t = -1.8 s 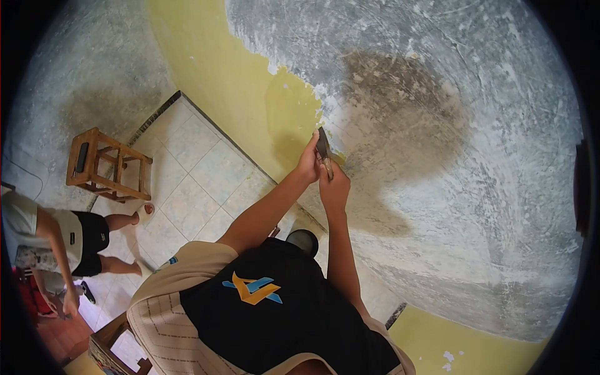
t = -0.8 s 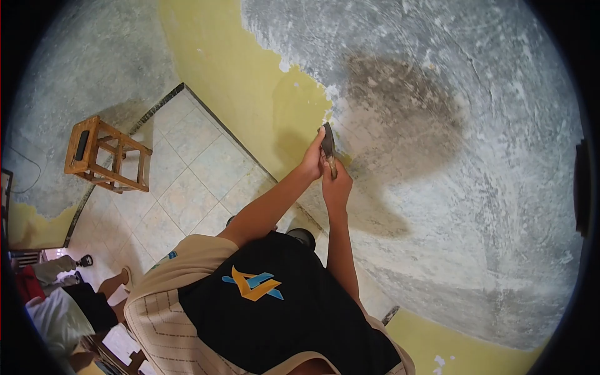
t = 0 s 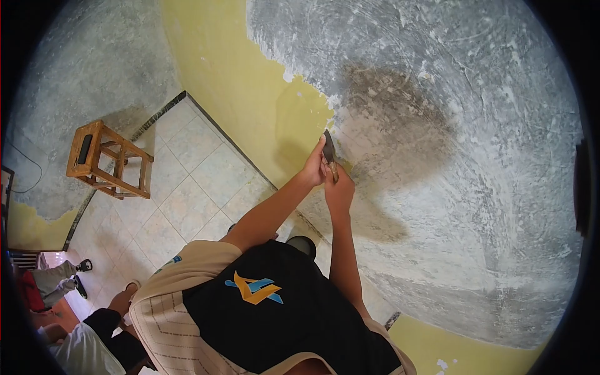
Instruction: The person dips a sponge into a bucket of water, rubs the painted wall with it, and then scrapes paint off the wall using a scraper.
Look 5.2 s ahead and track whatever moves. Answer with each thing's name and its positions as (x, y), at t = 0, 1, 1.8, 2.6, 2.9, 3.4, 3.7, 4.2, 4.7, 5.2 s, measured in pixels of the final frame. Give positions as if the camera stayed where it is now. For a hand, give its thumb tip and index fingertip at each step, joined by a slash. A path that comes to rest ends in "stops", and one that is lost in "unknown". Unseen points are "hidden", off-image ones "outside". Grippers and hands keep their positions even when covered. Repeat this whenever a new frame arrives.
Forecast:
metal paint scraper with wooden handle: (331, 156) (319, 147) (319, 147) (359, 191) (358, 189) (360, 184) (353, 183) (355, 192) (335, 192) (329, 182)
left hand: (322, 137)/(326, 154) (313, 129)/(321, 145) (311, 128)/(322, 142) (353, 172)/(357, 188) (351, 172)/(358, 187) (353, 173)/(365, 187) (349, 170)/(364, 184) (350, 174)/(356, 189) (339, 180)/(334, 187) (340, 173)/(330, 179)
right hand: (329, 171)/(333, 162) (319, 163)/(323, 153) (316, 161)/(322, 152) (358, 204)/(363, 198) (359, 203)/(365, 195) (363, 198)/(369, 200) (355, 194)/(361, 198) (355, 206)/(356, 203) (328, 197)/(326, 197) (322, 184)/(319, 181)

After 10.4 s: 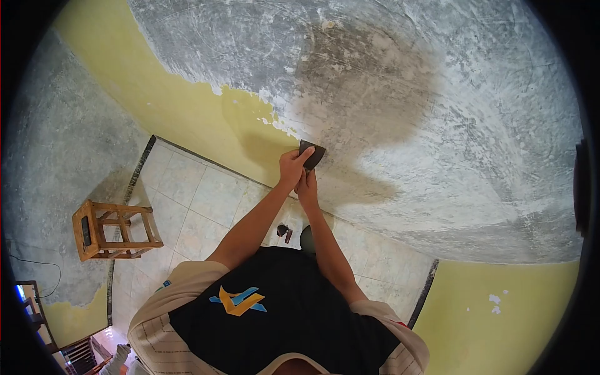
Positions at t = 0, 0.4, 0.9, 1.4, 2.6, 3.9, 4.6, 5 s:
metal paint scraper with wooden handle: (309, 162) (309, 167) (308, 165) (306, 169) (308, 168) (310, 162) (311, 199) (315, 200)
left hand: (311, 148)/(310, 161) (310, 154)/(307, 168) (310, 152)/(305, 166) (310, 155)/(301, 170) (309, 152)/(304, 167) (310, 149)/(307, 164) (245, 241)/(249, 239) (237, 283)/(241, 284)
right hand: (302, 169)/(299, 164) (301, 175)/(298, 169) (299, 171)/(297, 165) (299, 174)/(296, 171) (301, 172)/(297, 170) (304, 170)/(302, 165) (308, 204)/(311, 210) (312, 205)/(312, 209)

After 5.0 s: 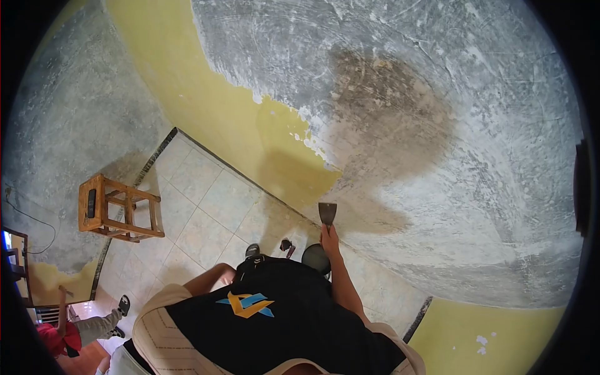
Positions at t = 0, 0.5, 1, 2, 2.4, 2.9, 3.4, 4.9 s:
metal paint scraper with wooden handle: (327, 220) (339, 184) (350, 189) (351, 189) (353, 187) (348, 188) stops
left hand: (236, 287)/(239, 289) (241, 227)/(241, 222) (327, 195)/(333, 203) (342, 176)/(353, 186) (340, 174)/(356, 185) (339, 176)/(351, 190) (341, 174)/(355, 187) (339, 177)/(348, 190)
right hand: (324, 224)/(323, 229) (338, 192)/(342, 196) (351, 201)/(357, 203) (353, 202)/(360, 197) (355, 198)/(360, 199) (346, 201)/(354, 202) (353, 197)/(357, 198) (349, 197)/(354, 195)

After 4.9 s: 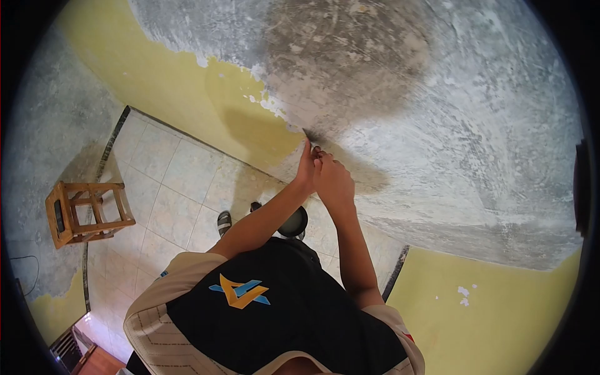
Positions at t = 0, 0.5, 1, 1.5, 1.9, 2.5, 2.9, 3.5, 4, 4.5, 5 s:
metal paint scraper with wooden handle: (315, 148) (317, 146) (296, 146) (311, 147) (310, 147) (309, 148) (307, 147) (304, 148) (304, 149) (299, 144) (294, 142)
left hand: (305, 138)/(316, 152) (306, 137)/(321, 150) (287, 140)/(297, 151) (301, 135)/(311, 151) (296, 133)/(313, 135) (296, 132)/(313, 138) (293, 131)/(312, 133) (291, 131)/(310, 134) (293, 130)/(309, 136) (286, 129)/(304, 131) (280, 126)/(297, 132)
right hand: (318, 163)/(324, 159) (322, 159)/(328, 159) (297, 155)/(304, 158) (316, 159)/(318, 161) (315, 156)/(317, 157) (312, 160)/(315, 162) (311, 158)/(314, 154) (309, 159)/(310, 159) (308, 159)/(310, 155) (302, 156)/(304, 152) (296, 154)/(298, 152)

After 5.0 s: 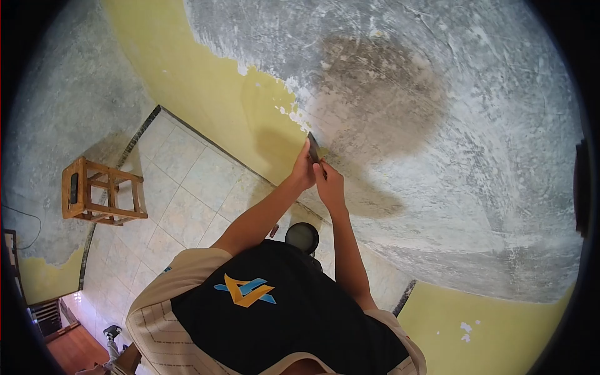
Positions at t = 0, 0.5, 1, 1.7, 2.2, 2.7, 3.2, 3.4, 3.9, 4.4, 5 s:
left hand: (304, 139)/(319, 147) (302, 136)/(316, 144) (301, 135)/(315, 144) (305, 136)/(321, 146) (304, 135)/(319, 148) (299, 133)/(315, 142) (311, 137)/(326, 151) (318, 138)/(332, 155) (308, 131)/(323, 143) stops

